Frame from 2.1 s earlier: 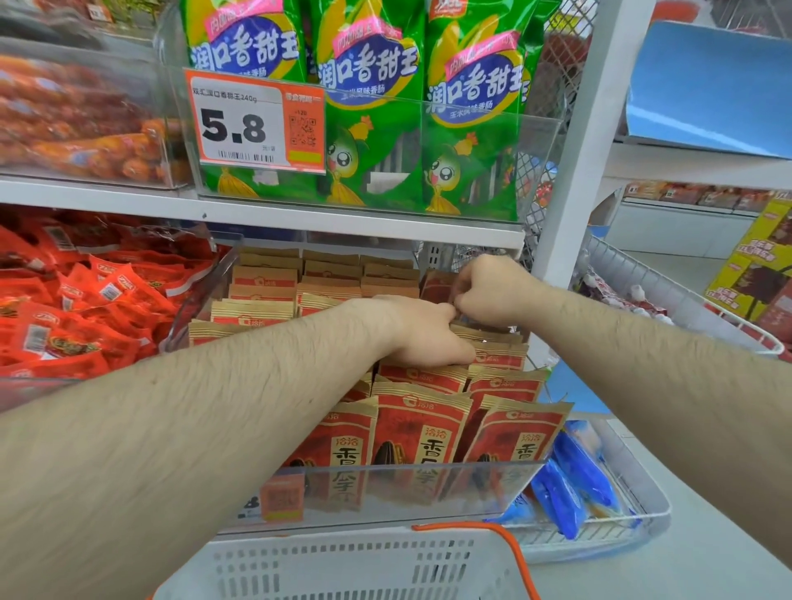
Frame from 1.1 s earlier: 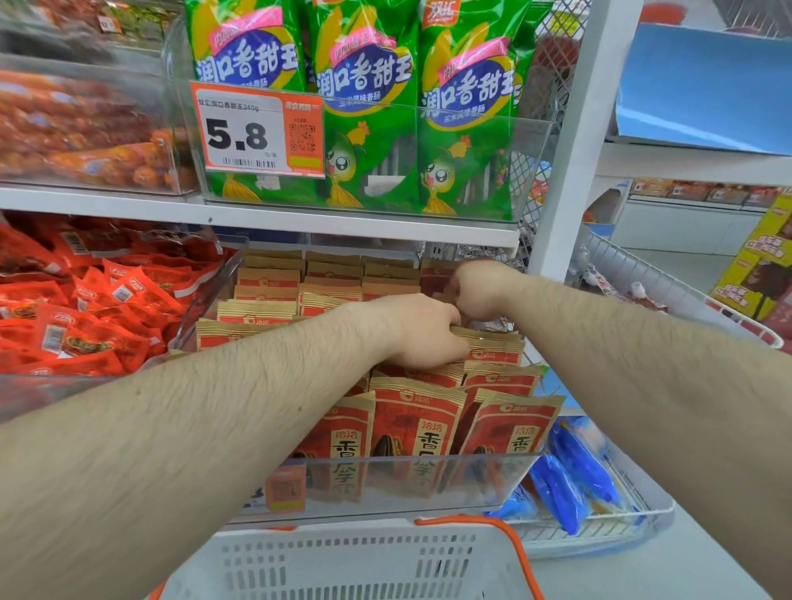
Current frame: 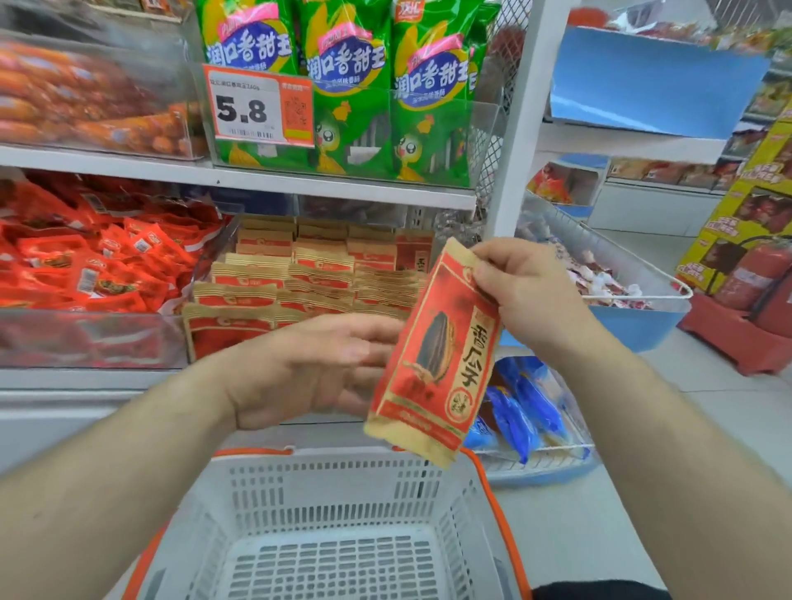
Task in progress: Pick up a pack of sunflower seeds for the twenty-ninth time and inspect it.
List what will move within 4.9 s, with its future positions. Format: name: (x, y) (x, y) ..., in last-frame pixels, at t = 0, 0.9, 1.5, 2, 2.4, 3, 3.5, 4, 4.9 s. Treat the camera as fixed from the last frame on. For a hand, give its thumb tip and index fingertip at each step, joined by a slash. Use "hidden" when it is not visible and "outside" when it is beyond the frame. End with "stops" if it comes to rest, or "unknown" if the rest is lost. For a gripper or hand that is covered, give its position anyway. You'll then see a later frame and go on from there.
red and tan sunflower seed pack: (438, 354) (372, 424) (351, 409) (351, 413) (371, 466) (355, 462) (334, 439) (359, 421) (362, 440)
left hand: (397, 367)/(437, 348) (344, 353)/(381, 360) (313, 344)/(353, 357) (320, 359)/(362, 372) (379, 376)/(418, 436) (364, 387)/(386, 420) (331, 376)/(361, 381) (322, 352)/(371, 364) (327, 360)/(374, 384)
right hand: (470, 266)/(456, 281) (405, 354)/(394, 401) (374, 401)/(374, 422) (363, 474)/(348, 410) (392, 389)/(392, 430) (353, 429)/(379, 466) (349, 502)/(375, 516) (351, 462)/(358, 426) (378, 430)/(373, 454)

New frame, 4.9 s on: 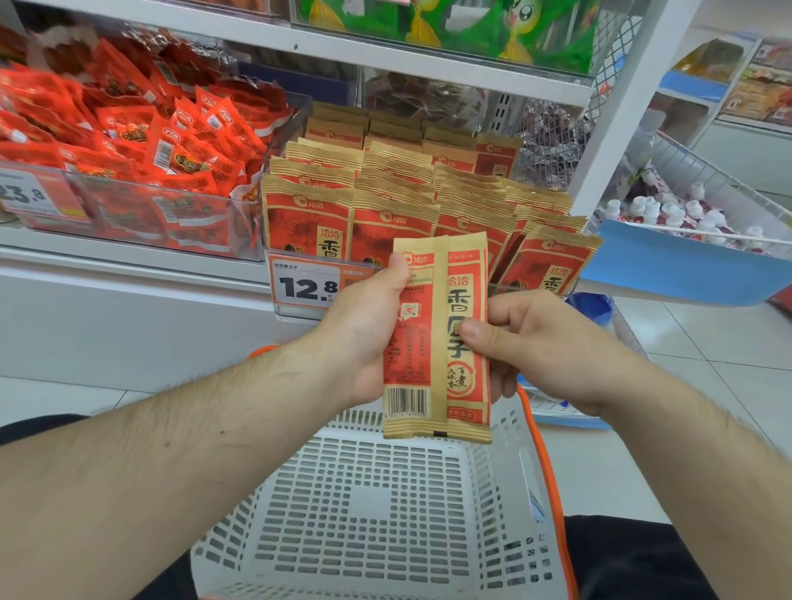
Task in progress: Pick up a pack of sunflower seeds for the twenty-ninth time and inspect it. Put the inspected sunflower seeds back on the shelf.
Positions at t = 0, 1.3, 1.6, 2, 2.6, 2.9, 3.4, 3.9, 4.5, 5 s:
red and tan sunflower seed pack: (437, 338) (449, 363) (439, 348) (432, 324) (421, 318) (473, 262) (645, 117) (544, 143) (517, 159) (497, 162)
left hand: (405, 254)/(450, 288) (468, 269)/(484, 368) (451, 264)/(470, 331) (421, 243)/(446, 290) (396, 227)/(467, 267) (462, 284)/(460, 264) (543, 141)/(509, 106) (549, 190)/(508, 196) (526, 214)/(505, 192) (525, 212)/(505, 197)
right hand: (461, 326)/(448, 352) (467, 295)/(457, 333) (445, 320)/(465, 366) (447, 397)/(468, 421) (418, 343)/(422, 329) (468, 303)/(467, 283) (657, 149)/(651, 134) (563, 145)/(552, 155) (546, 159)/(545, 174) (525, 161)/(506, 162)

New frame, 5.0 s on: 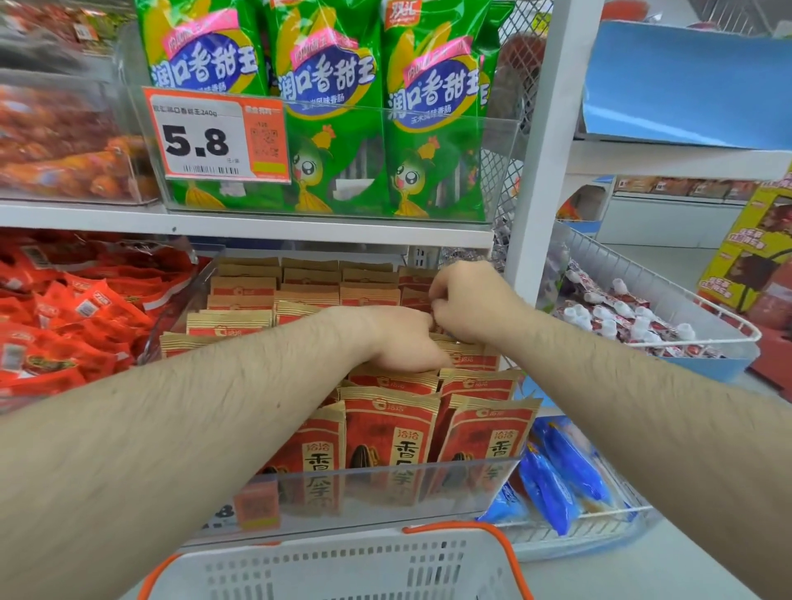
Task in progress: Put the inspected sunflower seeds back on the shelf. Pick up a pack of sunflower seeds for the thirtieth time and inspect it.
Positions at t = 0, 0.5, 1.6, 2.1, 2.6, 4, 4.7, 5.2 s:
red and tan sunflower seed pack: hidden (419, 292) (404, 442) (356, 594) outside outside outside outside
left hand: (455, 359)/(434, 334) (455, 356)/(426, 338) (381, 304)/(431, 333) (317, 447)/(376, 455) (288, 450)/(349, 461) (340, 498)/(379, 563) (311, 482)/(336, 539) (281, 474)/(322, 514)
right hand: (446, 299)/(428, 298) (445, 300)/(440, 299) (417, 316)/(440, 303) (401, 445)/(375, 510) (374, 509)/(365, 578) (369, 545)/outside outside outside

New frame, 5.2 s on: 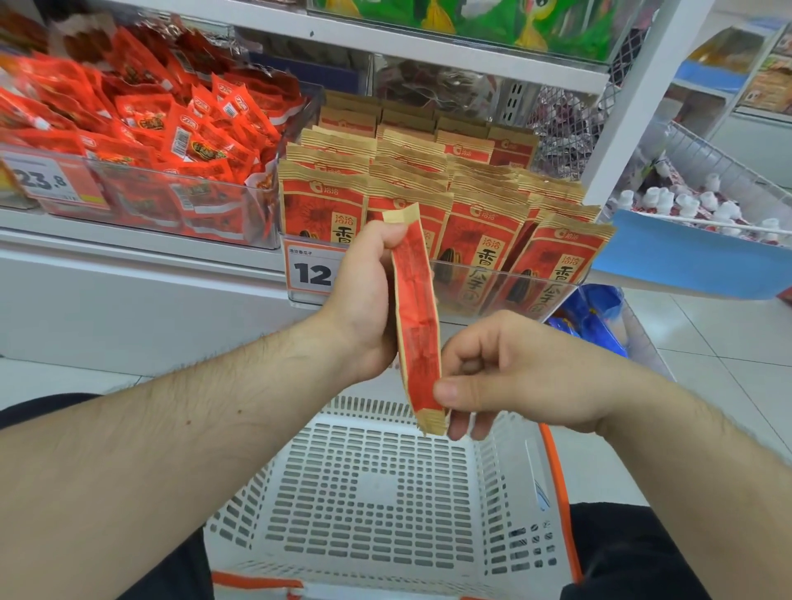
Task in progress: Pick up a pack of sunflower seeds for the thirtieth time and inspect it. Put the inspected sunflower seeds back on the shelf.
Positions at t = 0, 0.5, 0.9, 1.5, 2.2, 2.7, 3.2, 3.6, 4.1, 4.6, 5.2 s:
red and tan sunflower seed pack: (416, 319) (437, 308) (446, 324) (434, 328) (420, 355) (442, 365) (429, 327) (416, 324) (467, 275) (686, 35) (531, 142)
left hand: (406, 229)/(432, 263) (406, 213)/(463, 238) (423, 241)/(459, 254) (400, 250)/(432, 265) (418, 261)/(442, 300) (460, 276)/(493, 360) (425, 244)/(444, 289) (399, 235)/(458, 259) (451, 215)/(472, 218) (573, 75)/(556, 90) (553, 193)/(529, 183)
right hand: (422, 392)/(437, 410) (414, 333)/(423, 330) (488, 254)/(469, 312) (452, 306)/(455, 360) (422, 354)/(428, 380) (460, 305)/(448, 335) (431, 396)/(455, 420) (439, 369)/(470, 377) (462, 289)/(466, 289) (636, 100)/(655, 81) (536, 162)/(538, 155)

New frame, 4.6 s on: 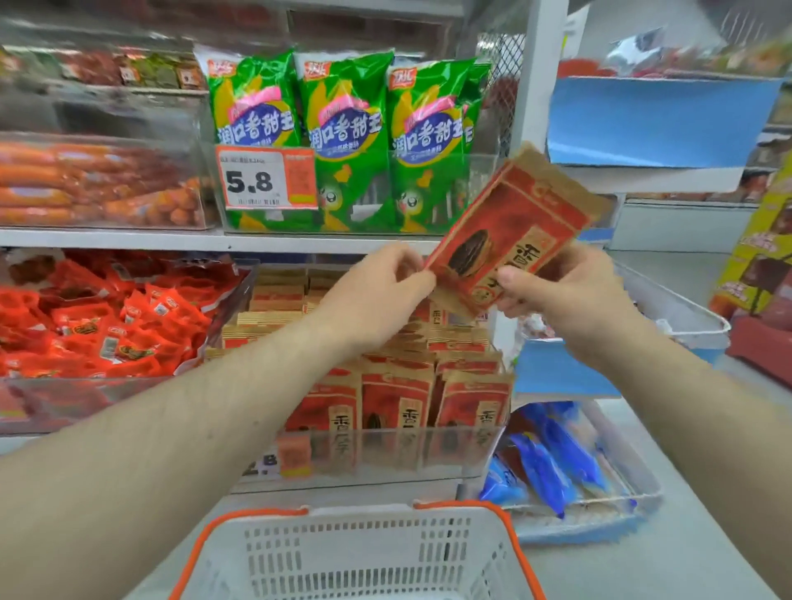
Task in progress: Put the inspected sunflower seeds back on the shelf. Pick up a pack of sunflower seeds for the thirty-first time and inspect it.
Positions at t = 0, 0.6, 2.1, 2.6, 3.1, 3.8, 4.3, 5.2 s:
red and tan sunflower seed pack: (510, 235) (437, 294) hidden hidden hidden hidden hidden hidden
red and tan sunflower seed pack: hidden hidden (425, 306) (497, 262) (376, 482) (353, 507) (344, 514) (366, 553)
left hand: (437, 268)/(431, 274) (463, 339)/(445, 326) (469, 379)/(440, 336) (466, 360)/(431, 321) (374, 384)/(389, 421) (323, 418)/(361, 422) (308, 427)/(345, 432) (347, 452)/(377, 458)
right hand: (493, 278)/(499, 268) (445, 310)/(446, 304) (445, 324)/(445, 330) (540, 265)/(533, 261) (395, 425)/(403, 434) (377, 455)/(374, 504) (367, 554)/(366, 518) (373, 471)/(358, 512)

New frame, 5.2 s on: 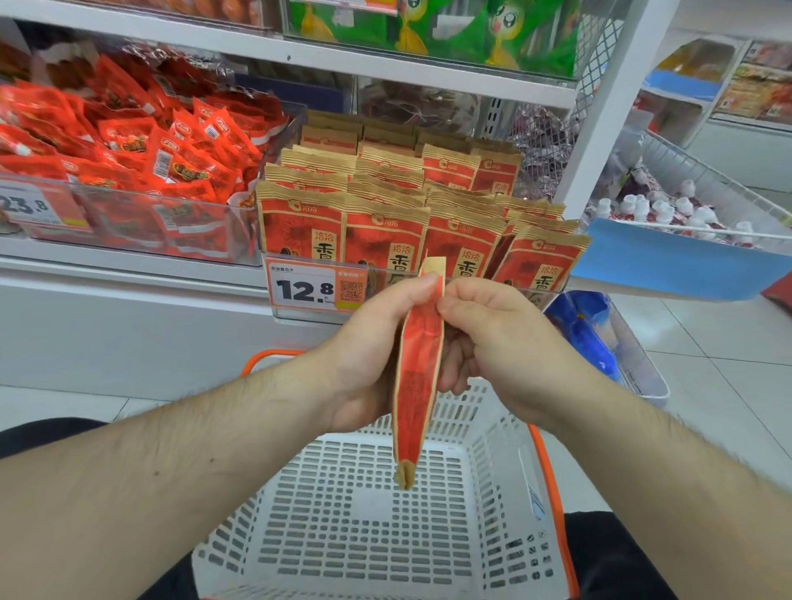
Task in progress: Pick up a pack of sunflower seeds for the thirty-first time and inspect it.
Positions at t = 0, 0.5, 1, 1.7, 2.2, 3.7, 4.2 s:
red and tan sunflower seed pack: (418, 371) (402, 335) (404, 338) (426, 359) (411, 340) (403, 335) (396, 337)
left hand: (406, 287)/(429, 303) (395, 247)/(427, 301) (372, 248)/(444, 274) (399, 263)/(440, 284) (368, 266)/(413, 293) (389, 257)/(421, 298) (360, 252)/(434, 253)
right hand: (436, 300)/(421, 330) (410, 417)/(438, 431) (413, 362)/(435, 330) (467, 270)/(450, 326) (433, 384)/(417, 370) (419, 410)/(434, 428) (399, 366)/(409, 347)

